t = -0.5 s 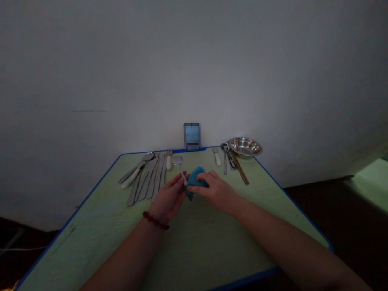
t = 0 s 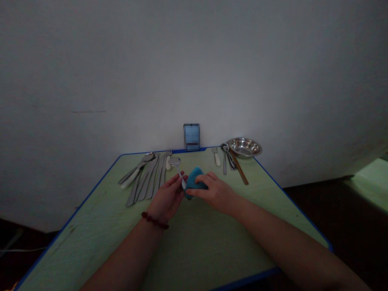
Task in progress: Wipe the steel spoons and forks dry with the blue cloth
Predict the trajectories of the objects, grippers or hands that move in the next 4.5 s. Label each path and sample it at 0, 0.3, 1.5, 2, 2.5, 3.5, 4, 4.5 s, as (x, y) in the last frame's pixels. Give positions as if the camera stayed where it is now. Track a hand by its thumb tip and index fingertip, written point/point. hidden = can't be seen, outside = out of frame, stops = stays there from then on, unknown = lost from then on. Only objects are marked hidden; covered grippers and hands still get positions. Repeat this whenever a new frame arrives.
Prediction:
steel spoon with a broad bowl: (180, 175) (179, 176) (181, 176) (184, 177) (192, 185) (200, 187) (197, 185) (193, 180)
blue cloth: (195, 181) (195, 182) (197, 178) (203, 172) (203, 172) (209, 167) (205, 172) (203, 173)
left hand: (182, 180)/(185, 173) (180, 179)/(182, 173) (182, 179)/(183, 172) (188, 181)/(187, 175) (197, 187)/(196, 178) (204, 194)/(201, 181) (201, 191)/(200, 179) (196, 187)/(196, 176)
right hand: (197, 194)/(186, 192) (197, 197)/(186, 195) (200, 190)/(189, 188) (205, 182)/(194, 176) (203, 184)/(193, 178) (209, 177)/(199, 169) (204, 182)/(194, 175) (202, 185)/(192, 177)

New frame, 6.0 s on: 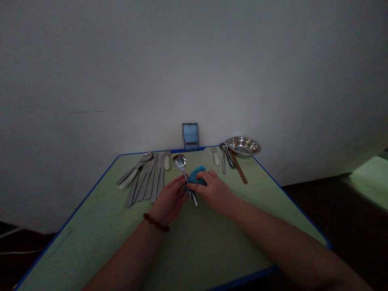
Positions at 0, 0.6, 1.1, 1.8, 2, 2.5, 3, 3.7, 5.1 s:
steel spoon with a broad bowl: (187, 179) (184, 178) (185, 180) (176, 175) (174, 175) (172, 174) (176, 175) (171, 174) (199, 194)
blue cloth: (197, 177) (195, 180) (195, 179) (193, 181) (193, 182) (192, 182) (192, 183) (194, 192) (205, 171)
left hand: (187, 181)/(190, 176) (187, 181)/(186, 176) (186, 182)/(186, 178) (180, 178)/(179, 175) (177, 178)/(177, 175) (173, 177)/(173, 175) (179, 178)/(178, 175) (173, 176)/(172, 174) (204, 194)/(204, 190)
right hand: (198, 189)/(187, 185) (195, 192)/(185, 189) (195, 192)/(185, 189) (195, 194)/(184, 192) (195, 194)/(185, 193) (194, 195)/(184, 194) (195, 194)/(184, 192) (198, 192)/(185, 191) (211, 165)/(205, 166)

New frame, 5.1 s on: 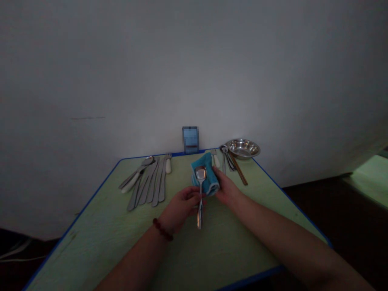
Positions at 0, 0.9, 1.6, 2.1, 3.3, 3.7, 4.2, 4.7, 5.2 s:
steel spoon with a broad bowl: (201, 196) (201, 202) (202, 202) (201, 200) (201, 200) (202, 199) (204, 192) (206, 189) (207, 189)
blue cloth: (206, 174) (203, 175) (206, 174) (204, 173) (205, 178) (207, 174) (212, 168) stops
left hand: (205, 196)/(205, 192) (207, 201)/(206, 198) (207, 201)/(204, 199) (206, 202)/(203, 200) (204, 204)/(204, 204) (206, 202)/(206, 199) (203, 203)/(206, 201) (205, 201)/(205, 204) (206, 205)/(206, 206)
right hand: (211, 167)/(205, 168) (201, 180)/(201, 175) (204, 176)/(205, 171) (206, 178)/(202, 166) (203, 183)/(203, 172) (206, 174)/(206, 172) (212, 168)/(212, 167) (214, 164)/(214, 164) (216, 163)/(215, 162)

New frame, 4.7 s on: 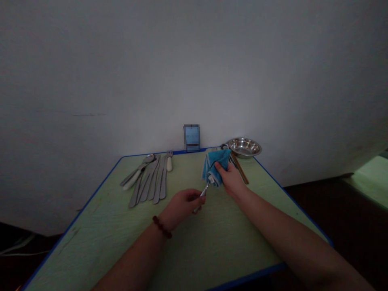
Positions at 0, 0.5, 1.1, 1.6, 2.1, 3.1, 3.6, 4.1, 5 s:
steel spoon with a broad bowl: (207, 187) (209, 186) (208, 186) (207, 183) (208, 184) (209, 182) (208, 177) (205, 176) (207, 174)
blue cloth: (215, 166) (216, 165) (211, 170) (208, 172) stops
left hand: (206, 199)/(206, 201) (207, 202)/(207, 204) (207, 201)/(208, 204) (207, 197)/(206, 200) (208, 202)/(207, 200) (209, 208)/(206, 204) (208, 203)/(205, 201) stops
right hand: (215, 162)/(215, 162) (217, 161)/(216, 160) (212, 164)/(211, 167) (209, 166)/(208, 169) (208, 168)/(207, 171) (209, 167)/(208, 170) (207, 170)/(205, 172) (205, 173)/(203, 172) (208, 169)/(206, 171)

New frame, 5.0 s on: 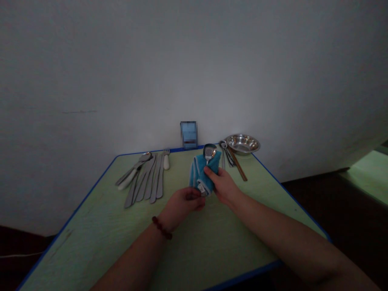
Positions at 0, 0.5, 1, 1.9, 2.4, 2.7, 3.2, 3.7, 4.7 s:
steel spoon with a broad bowl: (205, 172) (204, 169) (202, 170) (192, 177) (190, 178) (189, 178) (185, 179) (180, 177) (184, 177)
blue cloth: (204, 172) (202, 173) (201, 175) (198, 185) stops
left hand: (206, 199)/(202, 200) (205, 196)/(202, 196) (203, 194)/(202, 194) (189, 179)/(188, 177) (192, 181)/(191, 179) (192, 181)/(191, 181) (187, 178)/(186, 178) (182, 175)/(183, 177) (191, 181)/(188, 178)
right hand: (205, 168)/(204, 169) (202, 172)/(200, 172) (200, 174)/(200, 173) (192, 187)/(193, 184) stops

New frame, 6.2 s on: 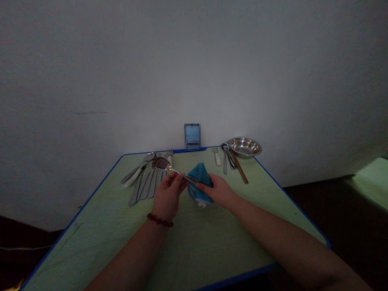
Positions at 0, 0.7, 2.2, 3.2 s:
steel spoon with a broad bowl: (177, 172) (177, 168) (214, 149) (226, 150)
blue cloth: (199, 183) (203, 179) (219, 198) (217, 184)
left hand: (184, 174)/(181, 175) (183, 169)/(179, 172) (216, 153)/(217, 152) (229, 142)/(230, 142)
right hand: (196, 185)/(197, 182) (198, 181)/(200, 179) (221, 203)/(222, 199) (222, 195)/(218, 182)

